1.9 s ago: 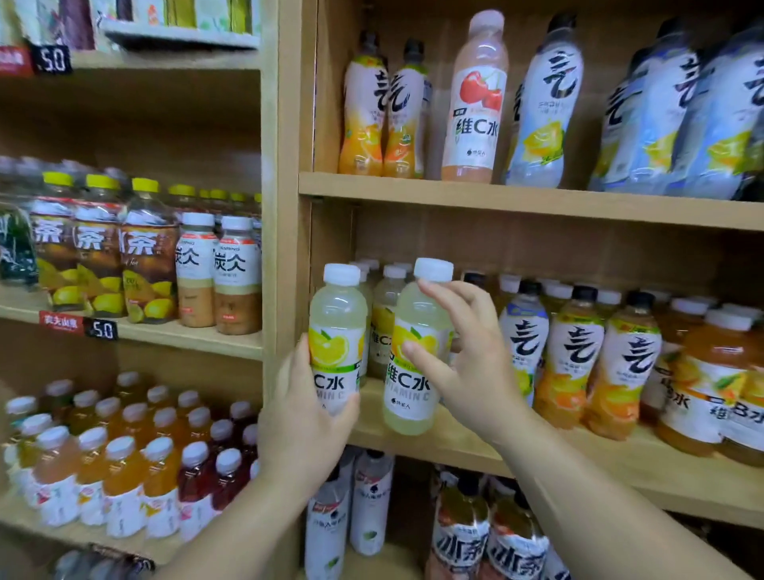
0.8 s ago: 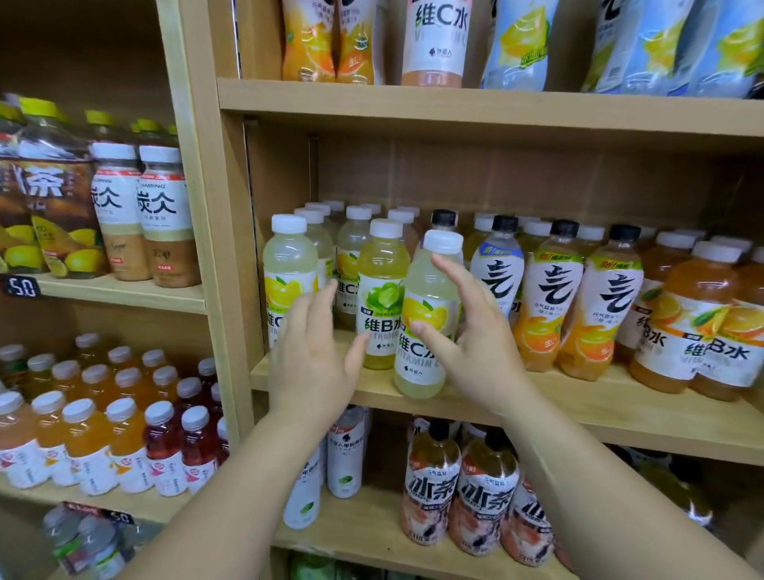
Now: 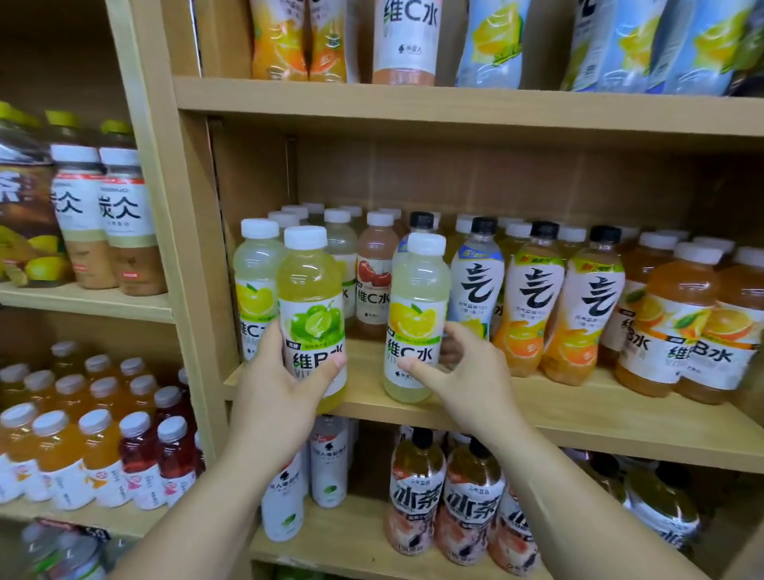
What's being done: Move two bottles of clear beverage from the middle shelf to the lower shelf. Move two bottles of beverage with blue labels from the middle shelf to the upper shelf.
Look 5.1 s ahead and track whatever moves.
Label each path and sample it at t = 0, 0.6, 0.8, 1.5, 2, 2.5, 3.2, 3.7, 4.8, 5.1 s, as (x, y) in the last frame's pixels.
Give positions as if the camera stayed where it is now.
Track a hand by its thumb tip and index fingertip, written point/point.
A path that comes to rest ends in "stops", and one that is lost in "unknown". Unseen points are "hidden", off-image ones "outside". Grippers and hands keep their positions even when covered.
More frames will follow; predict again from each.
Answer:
pale lemon vitamin C bottle: (417, 318) (334, 287) (333, 282) (323, 263) stops
lime vitamin B bottle: (312, 319) (231, 349) (220, 349) (348, 312) (353, 306) (352, 300) stops
blue-label sparkling water bottle: (415, 230) (415, 230) (415, 230) (415, 230) (415, 230) (415, 230) (447, 301) (455, 307) outside outside
blue-label sparkling water bottle: (475, 285) (475, 285) (475, 285) (475, 285) (475, 285) (475, 285) (507, 308) (559, 332) outside outside
left hand: (340, 356)/(315, 324) (263, 382)/(236, 349) (251, 382)/(224, 344) (372, 345)/(346, 320) (380, 339)/(324, 291) (455, 250)/(441, 194) (465, 298)/(481, 237) (470, 309)/(474, 233) outside outside
right hand: (400, 363)/(418, 332) (319, 316)/(347, 317) (321, 311)/(345, 312) (428, 362)/(434, 358) (443, 348)/(447, 350) (465, 259)/(483, 207) (495, 308)/(511, 253) (550, 318)/(566, 259) outside outside

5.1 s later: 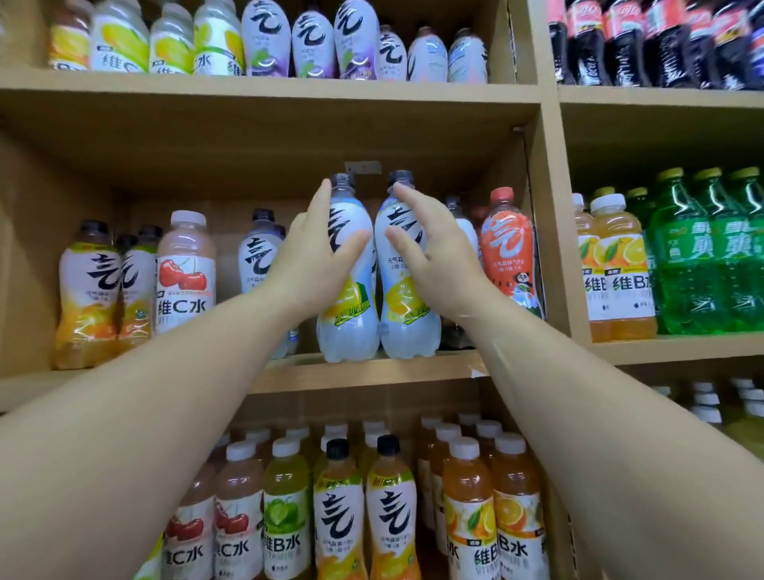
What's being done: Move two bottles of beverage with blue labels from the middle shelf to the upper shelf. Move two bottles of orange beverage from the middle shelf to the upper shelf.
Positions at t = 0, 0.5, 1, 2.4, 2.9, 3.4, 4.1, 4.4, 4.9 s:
orange sparkling water bottle: (339, 517) (339, 517) (339, 517) (339, 530) (338, 533) (287, 573) outside outside (38, 282)
orange sparkling water bottle: (390, 514) (390, 514) (390, 514) (391, 529) (395, 529) (364, 569) (207, 390) (130, 349) (90, 260)
left hand: (365, 230)/(326, 177) (360, 298)/(321, 216) (366, 323)/(326, 223) (355, 551)/(325, 507) (354, 577)/(335, 534) outside/(292, 547) outside (10, 291)/(17, 262) (53, 307)/(24, 271)
right hand: (392, 229)/(398, 189) (408, 304)/(422, 235) (409, 327)/(421, 253) (380, 549)/(415, 484) (383, 577)/(416, 499) outside/(383, 507) (192, 441)/(260, 351) (138, 394)/(197, 304) (80, 295)/(139, 226)

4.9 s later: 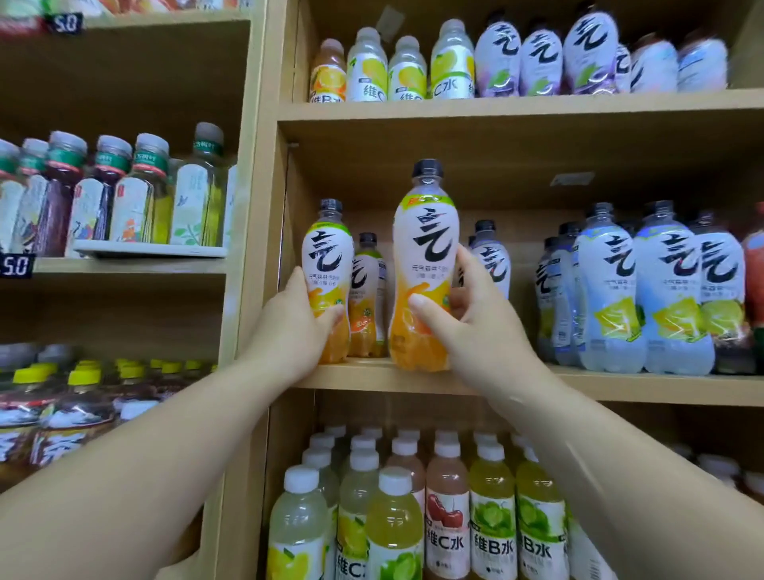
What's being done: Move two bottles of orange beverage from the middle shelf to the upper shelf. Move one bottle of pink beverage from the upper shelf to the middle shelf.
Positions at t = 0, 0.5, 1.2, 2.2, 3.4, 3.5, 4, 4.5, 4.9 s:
lime vitamin B bottle: (395, 538) (395, 538) (395, 538) (395, 538) (395, 538) (391, 566) (457, 568) (517, 545) (511, 541)
orange sparkling water bottle: (423, 265) (380, 280) (381, 280) (361, 285) stops
left hand: (343, 303)/(312, 271) (338, 331)/(319, 272) (333, 331)/(301, 280) (336, 391)/(320, 310) outside/(364, 539) outside/(363, 544) outside/(440, 574) outside/(499, 566) outside/(493, 561)
right hand: (411, 295)/(445, 236) (364, 304)/(398, 272) (373, 325)/(392, 315) (350, 327)/(377, 324) (406, 561)/(411, 530) (408, 579)/(410, 539) outside/(470, 560) outside/(528, 564) outside/(521, 552)

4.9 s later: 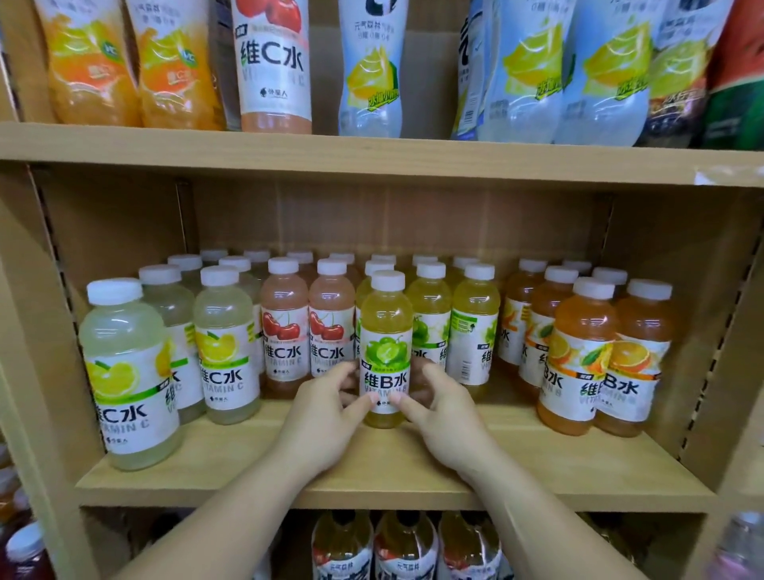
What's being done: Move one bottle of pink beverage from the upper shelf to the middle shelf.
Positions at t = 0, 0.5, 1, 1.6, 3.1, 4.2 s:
pink cherry vitamin C bottle: (272, 48) (272, 48) (272, 48) (272, 30) (281, 365) (289, 342)
left hand: (375, 392)/(369, 367) (351, 383)/(344, 355) outside (254, 37)/(261, 17) (269, 406)/(248, 344) (240, 436)/(235, 395)
right hand: (391, 392)/(399, 359) (414, 372)/(416, 354) outside (271, 49)/(293, 48) (270, 415)/(307, 335) (272, 408)/(310, 358)

